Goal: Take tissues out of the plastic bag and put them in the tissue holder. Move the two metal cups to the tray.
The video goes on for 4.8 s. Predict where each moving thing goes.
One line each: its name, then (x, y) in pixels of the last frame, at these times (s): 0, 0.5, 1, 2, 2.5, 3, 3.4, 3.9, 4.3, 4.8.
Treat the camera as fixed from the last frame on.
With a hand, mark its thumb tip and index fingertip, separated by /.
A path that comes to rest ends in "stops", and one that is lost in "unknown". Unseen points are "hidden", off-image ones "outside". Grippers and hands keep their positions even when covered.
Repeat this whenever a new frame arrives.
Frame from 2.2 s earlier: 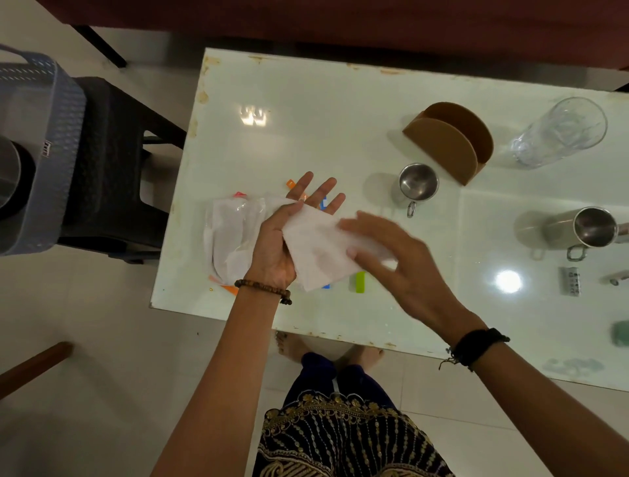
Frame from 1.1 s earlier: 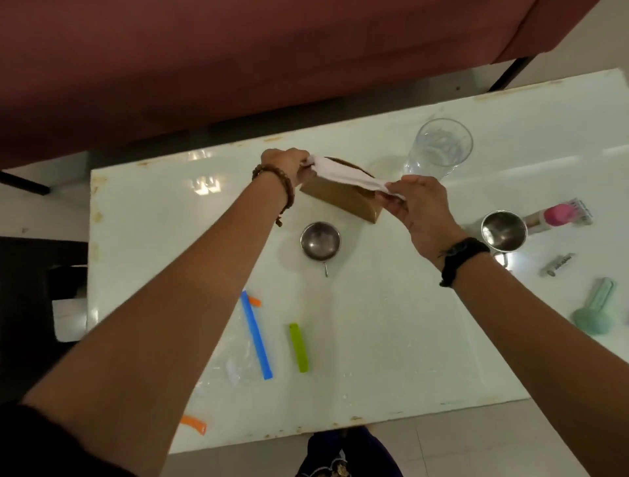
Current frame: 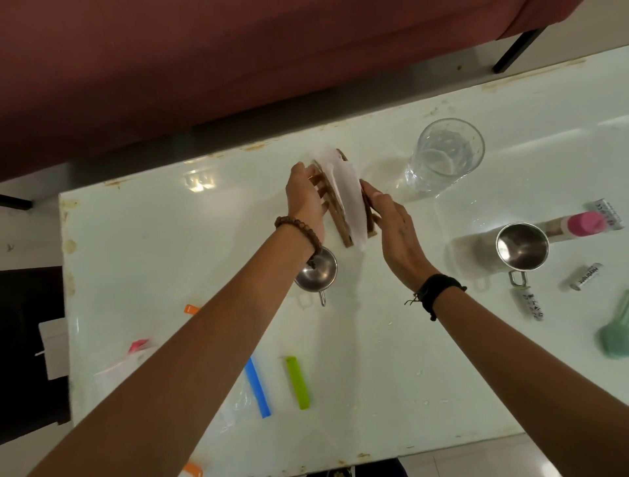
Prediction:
small steel cup: (316, 269) (316, 269) (316, 269) (318, 270) (338, 294) (180, 342) outside outside outside outside
large steel cup: (519, 247) (519, 247) (519, 247) (519, 247) (502, 257) (264, 314) outside outside outside outside
left hand: (304, 167)/(325, 169) (326, 177)/(342, 181) (330, 187)/(340, 192) (324, 285)/(340, 290) (342, 313)/(358, 325) (185, 364)/(197, 370) outside outside outside outside
right hand: (375, 195)/(356, 182) (374, 210)/(361, 188) (371, 214)/(365, 186) (528, 283)/(539, 287) (513, 273)/(500, 291) (281, 324)/(286, 352) outside outside outside outside

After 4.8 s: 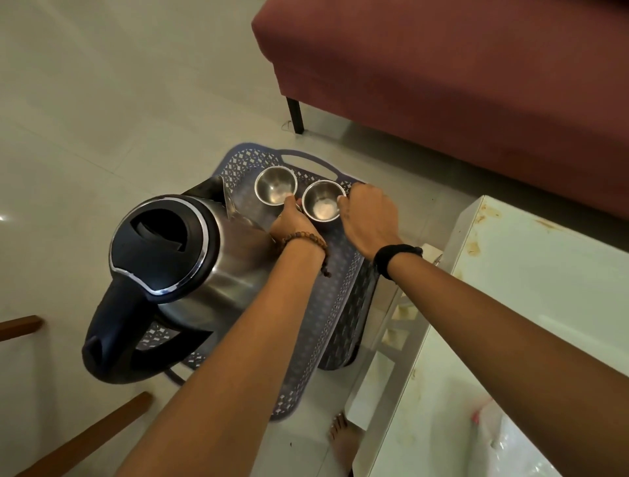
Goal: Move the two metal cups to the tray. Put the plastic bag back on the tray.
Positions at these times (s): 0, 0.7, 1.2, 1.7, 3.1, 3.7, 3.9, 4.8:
clear plastic bag with blue zipper: (511, 447) (511, 447) (511, 447) (532, 471) outside outside (624, 334) (256, 163)
left hand: (299, 193)/(307, 199) (495, 327)/(482, 293) outside outside outside (490, 400)/(498, 379) (481, 383)/(464, 347) unknown
right hand: (345, 189)/(350, 199) (495, 310)/(480, 304) outside outside outside outside outside (307, 211)/(283, 200)

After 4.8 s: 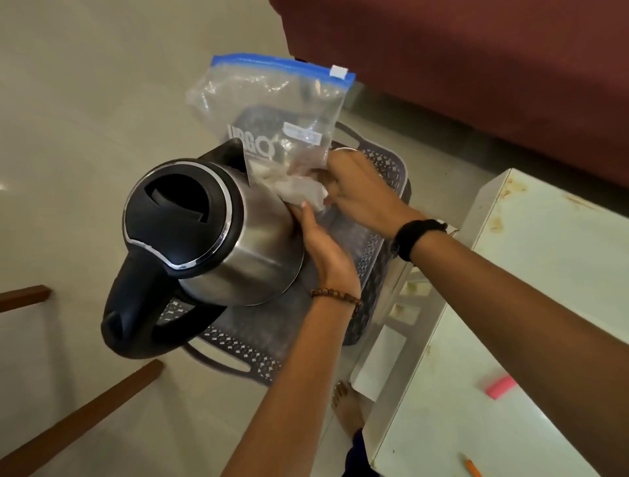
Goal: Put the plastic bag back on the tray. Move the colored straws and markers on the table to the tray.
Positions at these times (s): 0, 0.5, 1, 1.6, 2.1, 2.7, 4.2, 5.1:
clear plastic bag with blue zipper: (275, 128) (296, 134) (296, 165) stops
long orange sealing clip: (473, 468) (473, 468) (473, 468) (466, 476) (489, 459) (317, 272) hidden (318, 288)
long orange sealing clip: outside outside outside outside (565, 431) (330, 270) hidden (324, 283)
pink sealing clip: (501, 387) (501, 387) (501, 387) (501, 387) (501, 387) (501, 387) (532, 391) (307, 309)
green sealing clip: outside outside outside outside outside hidden outside (325, 328)
right hand: (331, 183)/(304, 170) (331, 192)/(325, 175) (531, 370)/(523, 365) outside (589, 469)/(582, 449) (328, 293)/(330, 276) outside (320, 305)/(334, 276)

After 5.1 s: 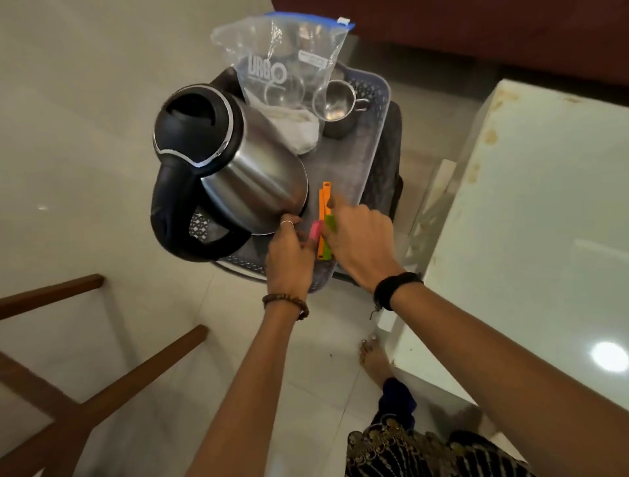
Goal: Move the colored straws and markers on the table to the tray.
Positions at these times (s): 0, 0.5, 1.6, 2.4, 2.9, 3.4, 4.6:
pink sealing clip: (316, 231) (307, 242) stops
small white battery: hidden hidden outside outside (414, 291) (300, 252) hidden
small white battery: hidden hidden outside outside (456, 303) (310, 267) hidden
left hand: (320, 228)/(302, 221) (507, 292)/(506, 258) outside outside (418, 301)/(412, 293) (294, 251)/(284, 252) outside
right hand: (323, 214)/(332, 191) (523, 297)/(521, 262) outside outside (466, 301)/(468, 287) (325, 233)/(319, 234) outside

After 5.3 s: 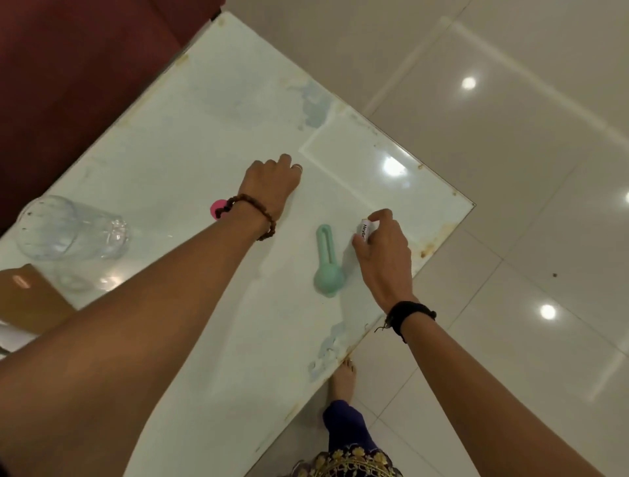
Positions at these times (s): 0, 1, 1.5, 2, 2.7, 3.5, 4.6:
small white battery: (367, 231) outside outside hidden hidden hidden hidden
small bottle with pink cap: (220, 209) (220, 209) (220, 209) (220, 209) (220, 209) (214, 250) outside
mint green measuring spoons: (328, 268) (328, 268) (328, 268) (328, 268) (328, 268) (282, 278) outside
left hand: (267, 178)/(289, 163) outside outside outside (108, 382)/(113, 375) (223, 246)/(208, 232) outside
right hand: (359, 232)/(368, 220) outside outside outside (148, 355)/(148, 355) (265, 292)/(277, 271) outside

